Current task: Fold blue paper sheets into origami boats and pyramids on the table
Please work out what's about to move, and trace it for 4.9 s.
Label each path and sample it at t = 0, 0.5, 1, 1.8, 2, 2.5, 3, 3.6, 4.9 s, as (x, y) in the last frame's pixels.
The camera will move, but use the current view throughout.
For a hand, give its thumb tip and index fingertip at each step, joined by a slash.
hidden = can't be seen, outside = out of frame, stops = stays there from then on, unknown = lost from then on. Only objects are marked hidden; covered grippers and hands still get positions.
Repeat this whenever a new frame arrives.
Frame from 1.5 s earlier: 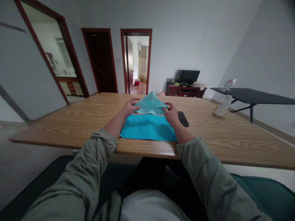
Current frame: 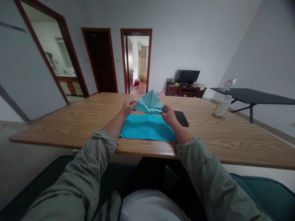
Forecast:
light blue origami paper sheet: (150, 103) (150, 103) (150, 103) (150, 103) (149, 102) (150, 103) (149, 97) (149, 109) (147, 123)
left hand: (137, 104)/(139, 104) (138, 106)/(140, 101) (137, 108)/(141, 101) (137, 107)/(139, 103) (137, 108)/(138, 100) (138, 107)/(139, 105) (131, 96)/(131, 98) (128, 107)/(126, 107) (131, 122)/(130, 112)
right hand: (163, 113)/(163, 111) (160, 112)/(158, 108) (160, 114)/(162, 113) (163, 110)/(161, 109) (163, 110)/(160, 107) (163, 110)/(162, 104) (164, 110)/(170, 99) (174, 104)/(181, 99) (165, 115)/(168, 110)

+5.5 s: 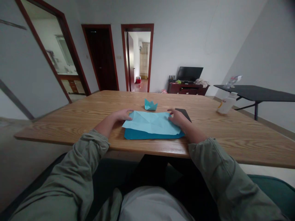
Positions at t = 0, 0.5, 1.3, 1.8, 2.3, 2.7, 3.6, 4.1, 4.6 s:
light blue origami paper sheet: (150, 122) (150, 121) (150, 125) (149, 125) (150, 125) (150, 124) (152, 128) (153, 130) (154, 130)
stack of bright blue paper: (152, 134) (152, 134) (151, 135) (151, 136) (151, 136) (151, 137) (152, 139) stops
right hand: (169, 118)/(167, 111) (164, 121)/(165, 117) (176, 133)/(169, 128) (174, 137)/(171, 129) (178, 141)/(169, 136) (178, 142)/(171, 139) (182, 155)/(177, 146) (183, 150)/(183, 152) (183, 149)/(184, 151)

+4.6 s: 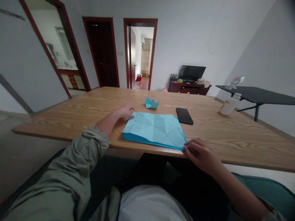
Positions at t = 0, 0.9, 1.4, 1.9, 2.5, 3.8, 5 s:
light blue origami paper sheet: (154, 129) (156, 129) (157, 130) (157, 129) (157, 129) (160, 132) (157, 122)
stack of bright blue paper: (154, 139) (156, 140) (157, 141) (158, 140) (158, 140) (160, 142) (156, 131)
left hand: (134, 117)/(135, 110) (168, 130)/(163, 118) (153, 124)/(149, 116) unknown
right hand: (185, 149)/(185, 151) (185, 148)/(186, 151) (186, 147)/(187, 151) (175, 119)/(177, 116) (171, 119)/(173, 116) (178, 120)/(175, 120) (139, 111)/(139, 115)

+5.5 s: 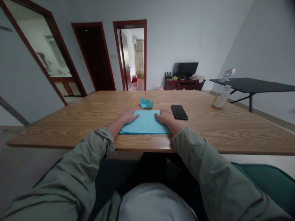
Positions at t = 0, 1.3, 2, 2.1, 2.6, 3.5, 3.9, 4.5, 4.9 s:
light blue origami paper boat: (147, 104) (147, 103) (151, 95) (150, 97) (150, 100) (152, 99) (151, 102) stops
left hand: (139, 115)/(135, 110) (148, 110)/(144, 106) (146, 100)/(147, 102) (146, 100)/(146, 102) (148, 101)/(149, 103) (147, 105)/(149, 104) (150, 108)/(152, 106) (148, 101)/(144, 94) (151, 105)/(150, 104)
right hand: (155, 114)/(161, 109) (156, 114)/(162, 109) (153, 107)/(158, 96) (152, 106)/(158, 95) (152, 105)/(154, 101) (153, 103)/(155, 97) (155, 102)/(154, 102) (156, 102)/(155, 101) (154, 103)/(153, 103)

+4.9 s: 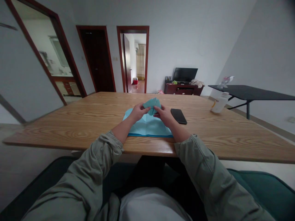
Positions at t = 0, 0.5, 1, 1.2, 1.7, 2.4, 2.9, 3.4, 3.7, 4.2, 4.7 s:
left hand: (151, 108)/(150, 107) (149, 106)/(147, 105) (153, 112)/(154, 102) (150, 112)/(154, 103) (145, 104)/(144, 102) (151, 108)/(149, 103) (149, 110)/(149, 107) (154, 110)/(153, 107) (152, 109)/(151, 107) (148, 105)/(147, 104) (144, 101)/(143, 100)
right hand: (154, 106)/(153, 106) (148, 115)/(151, 101) (152, 113)/(153, 100) (152, 113)/(152, 102) (153, 113)/(149, 104) (150, 111)/(148, 112) (156, 105)/(155, 109) (154, 107)/(149, 106) (151, 111)/(148, 106) (155, 107)/(155, 105) (155, 106)/(155, 108)

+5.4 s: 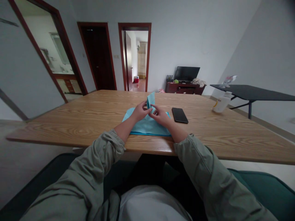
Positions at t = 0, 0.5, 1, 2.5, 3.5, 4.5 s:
light blue origami paper boat: (151, 103) (151, 104) (150, 105) (149, 101) (151, 103) (147, 97)
left hand: (153, 109)/(152, 102) (151, 110)/(152, 103) (142, 107)/(147, 101) (153, 110)/(151, 103) (151, 107)/(149, 104) (132, 95)/(130, 93)
right hand: (149, 114)/(150, 105) (152, 112)/(151, 108) (158, 109)/(158, 106) (152, 111)/(152, 104) (154, 108)/(157, 107) (169, 101)/(170, 102)

